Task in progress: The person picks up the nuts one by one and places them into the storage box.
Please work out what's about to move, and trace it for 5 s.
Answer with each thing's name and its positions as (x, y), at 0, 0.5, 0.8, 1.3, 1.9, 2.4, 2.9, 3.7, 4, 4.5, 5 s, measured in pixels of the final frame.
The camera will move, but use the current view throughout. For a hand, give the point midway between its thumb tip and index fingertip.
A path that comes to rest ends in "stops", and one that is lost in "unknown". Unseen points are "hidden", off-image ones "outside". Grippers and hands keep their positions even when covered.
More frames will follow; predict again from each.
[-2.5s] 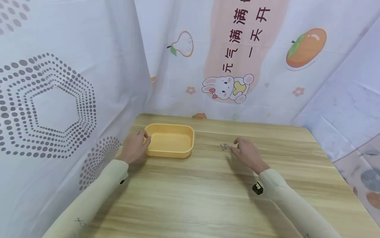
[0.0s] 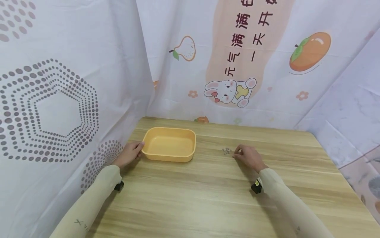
small metal nut: hidden hidden hidden hidden (229, 153) (230, 153) (231, 152) (228, 150) (226, 150) (224, 149) (223, 148)
right hand: (234, 156) (231, 156) (230, 157) (227, 155) (229, 155) (230, 155) (231, 154) (228, 152) (226, 151) (224, 151) (222, 150)

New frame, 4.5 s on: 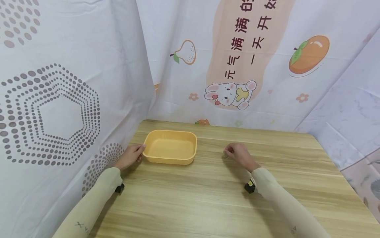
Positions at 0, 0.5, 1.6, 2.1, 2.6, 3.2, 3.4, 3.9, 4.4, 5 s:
small metal nut: (225, 151) (223, 150) (215, 149) (210, 149) (206, 150) (203, 150) (201, 151) (199, 151) (196, 152) (194, 153)
right hand: (225, 153) (222, 152) (214, 151) (209, 151) (205, 151) (201, 152) (200, 152) (197, 152) (194, 153) (192, 154)

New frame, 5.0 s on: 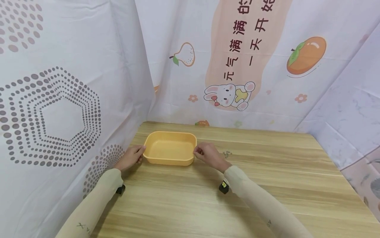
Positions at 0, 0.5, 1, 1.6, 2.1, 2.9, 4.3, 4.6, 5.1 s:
small metal nut: (194, 153) (192, 154) (192, 154) (172, 159) stops
right hand: (192, 154) (192, 155) (192, 155) (195, 155) (207, 154) (223, 154) (230, 155) stops

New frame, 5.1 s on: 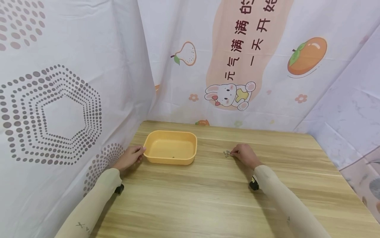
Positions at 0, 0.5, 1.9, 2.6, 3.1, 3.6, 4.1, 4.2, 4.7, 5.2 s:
right hand: (230, 156) (230, 157) (232, 159) (232, 157) (231, 155) (230, 154) (228, 153) (227, 153) (225, 152) (223, 152)

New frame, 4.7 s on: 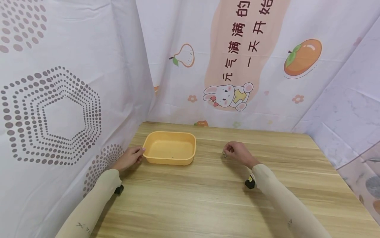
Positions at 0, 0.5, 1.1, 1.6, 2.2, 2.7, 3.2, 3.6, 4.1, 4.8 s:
small metal nut: (224, 151) (222, 150) (218, 149) (215, 150) (210, 149) (206, 149) (201, 148) (199, 149) (194, 150) (193, 151)
right hand: (224, 152) (221, 152) (218, 151) (215, 151) (210, 151) (206, 151) (201, 150) (197, 150) (193, 151) (192, 153)

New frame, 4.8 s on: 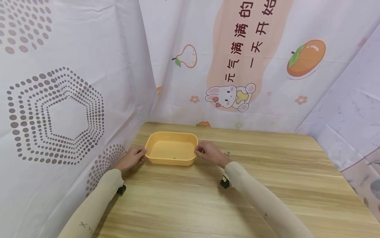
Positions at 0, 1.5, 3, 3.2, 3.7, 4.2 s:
small metal nut: (195, 151) (171, 157) stops
right hand: (194, 154) (219, 157) (228, 158) stops

